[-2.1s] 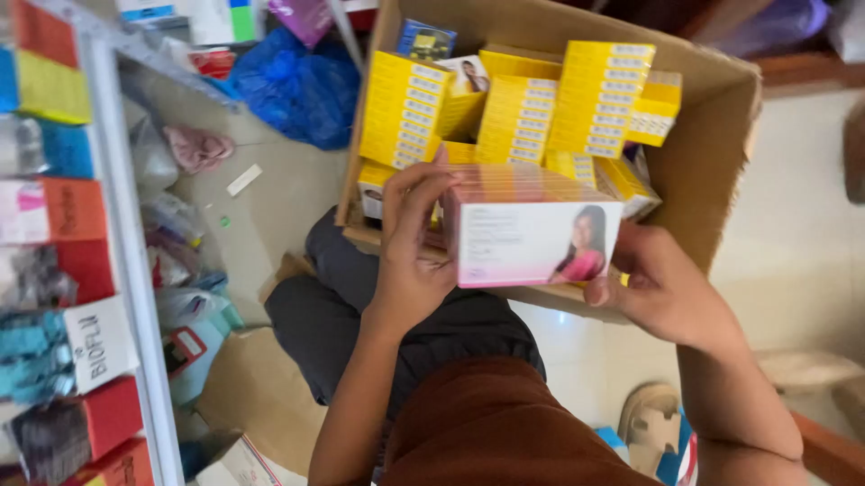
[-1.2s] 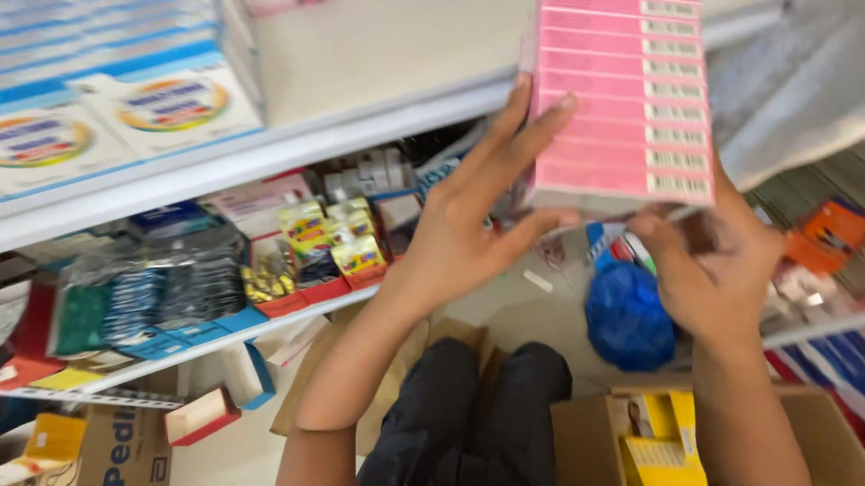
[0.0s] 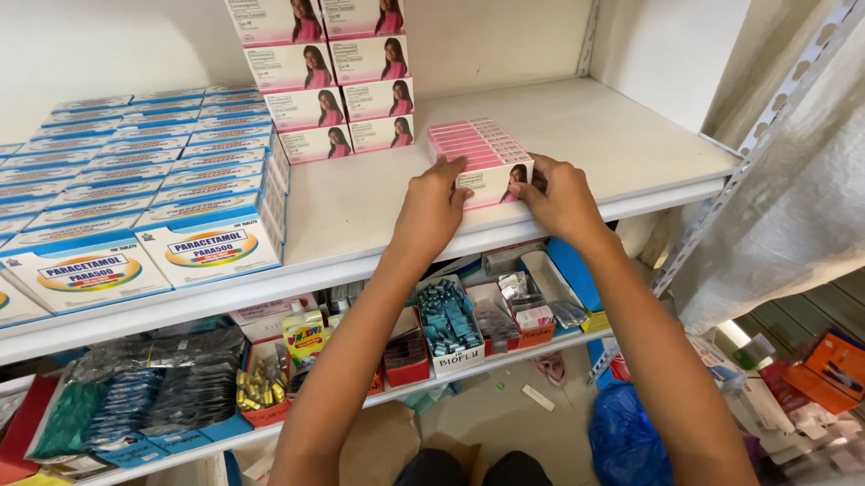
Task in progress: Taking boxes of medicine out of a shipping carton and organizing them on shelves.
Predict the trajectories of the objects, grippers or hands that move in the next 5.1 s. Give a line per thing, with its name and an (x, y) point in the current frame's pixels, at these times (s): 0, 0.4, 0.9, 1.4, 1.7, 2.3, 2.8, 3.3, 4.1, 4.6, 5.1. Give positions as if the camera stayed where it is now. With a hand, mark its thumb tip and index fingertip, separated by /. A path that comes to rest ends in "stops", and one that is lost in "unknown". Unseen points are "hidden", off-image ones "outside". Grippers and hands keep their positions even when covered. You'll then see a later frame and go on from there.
pink pill box bundle: (480, 159) (481, 180) stops
pink pill box bundle: hidden hidden hidden hidden hidden hidden hidden outside outside outside (626, 413)
left hand: (467, 191)/(466, 158) (501, 210)/(479, 138) (723, 348)/(703, 246) outside outside outside outside outside outside outside outside/(605, 447)
right hand: (512, 187)/(518, 154) (550, 220)/(573, 170) outside outside outside outside outside outside outside outside outside/(722, 438)

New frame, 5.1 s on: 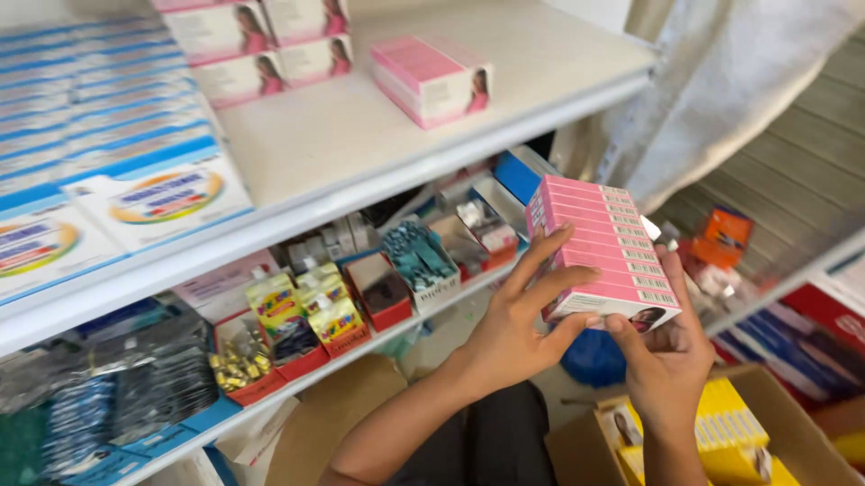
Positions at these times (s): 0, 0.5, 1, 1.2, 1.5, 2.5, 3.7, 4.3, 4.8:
pink pill box bundle: (600, 252) (504, 51) (423, 10) (420, 19) (420, 21) hidden hidden hidden hidden
left hand: (591, 323)/(593, 276) (479, 118)/(436, 27) (417, 43)/outside (410, 45)/(377, 4) (409, 45)/(379, 9) (641, 232)/(611, 172) (721, 436)/(723, 394) (713, 428)/(721, 393) (718, 449)/(720, 410)
right hand: (612, 315)/(671, 256) (540, 104)/(562, 48) (461, 19)/outside (455, 25)/outside (454, 28)/outside (802, 359)/(839, 305) outside outside outside

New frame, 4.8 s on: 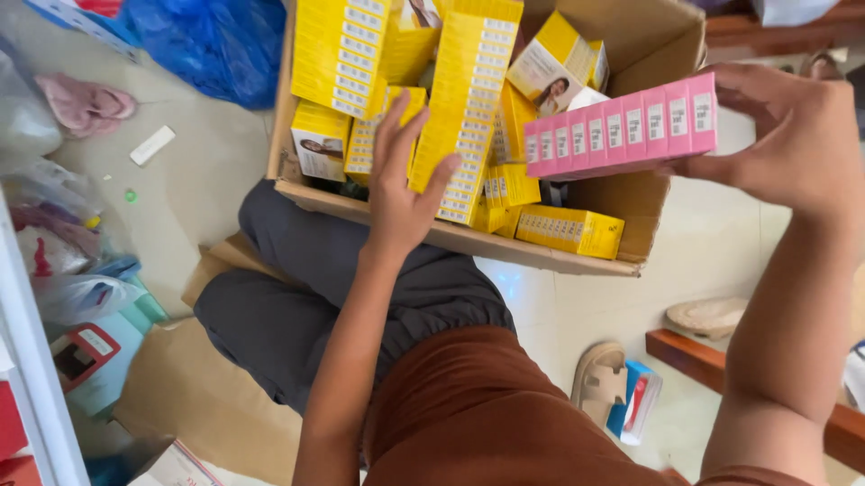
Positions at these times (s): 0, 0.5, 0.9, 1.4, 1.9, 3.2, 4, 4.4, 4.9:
pink pill box bundle: (622, 128) (433, 166) outside hidden hidden hidden hidden hidden hidden
left hand: (454, 157)/(425, 110) (402, 260)/(312, 188) (151, 354)/outside outside unknown
right hand: (666, 158)/(694, 78) (489, 163)/(472, 40) (205, 338)/(50, 105) unknown

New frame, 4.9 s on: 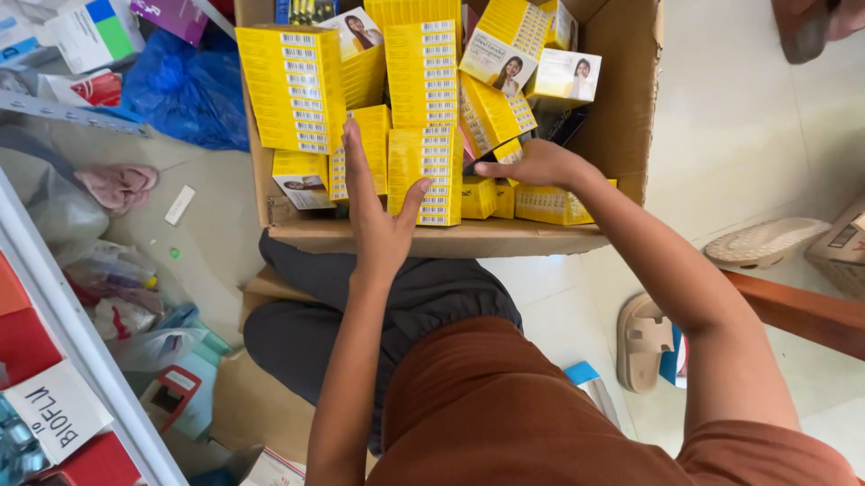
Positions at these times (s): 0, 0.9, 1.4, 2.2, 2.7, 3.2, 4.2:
pink pill box bundle: (468, 143) (464, 139) (462, 137) (368, 222) outside hidden hidden
yellow pill box bundle: (495, 115) (487, 101) (497, 96) hidden hidden hidden hidden
left hand: (428, 180)/(351, 127) (386, 180)/(363, 153) (386, 187)/(371, 166) (310, 310)/(251, 218) outside unknown
right hand: (483, 175)/(502, 171) (456, 175)/(443, 116) (468, 172)/(473, 110) (480, 176)/(428, 140) outside unknown

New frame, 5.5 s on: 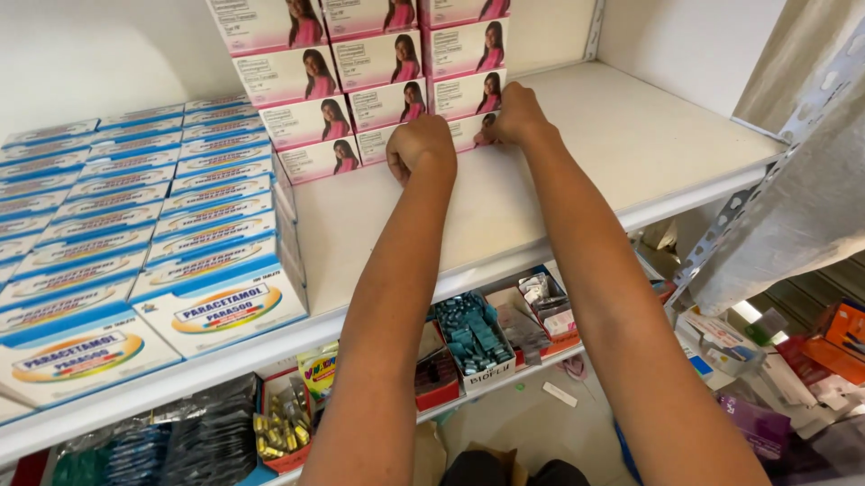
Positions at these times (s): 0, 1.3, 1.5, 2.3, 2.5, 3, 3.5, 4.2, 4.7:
left hand: (426, 158)/(420, 161) outside outside outside outside outside outside outside outside
right hand: (477, 140)/(499, 114) outside outside outside outside outside outside outside outside

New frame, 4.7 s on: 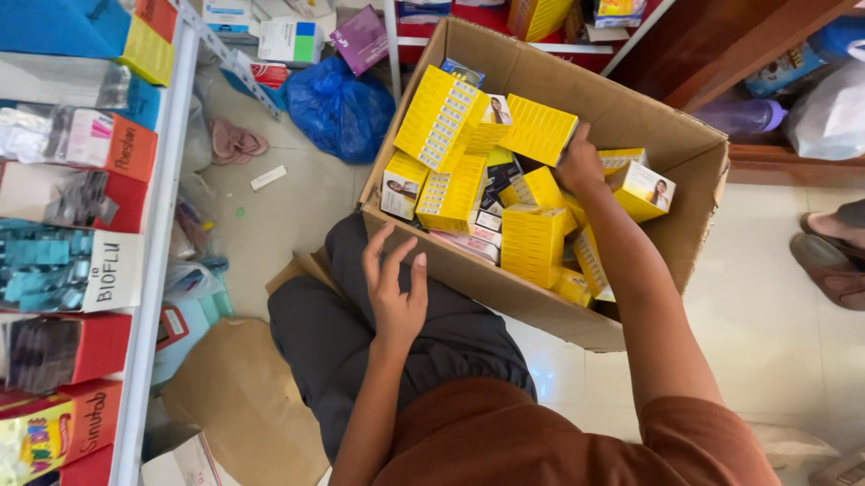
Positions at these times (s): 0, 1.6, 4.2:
left hand: (420, 257)/(415, 242) (263, 349)/(151, 321) unknown
right hand: (543, 156)/(577, 132) (315, 299)/(264, 258) outside

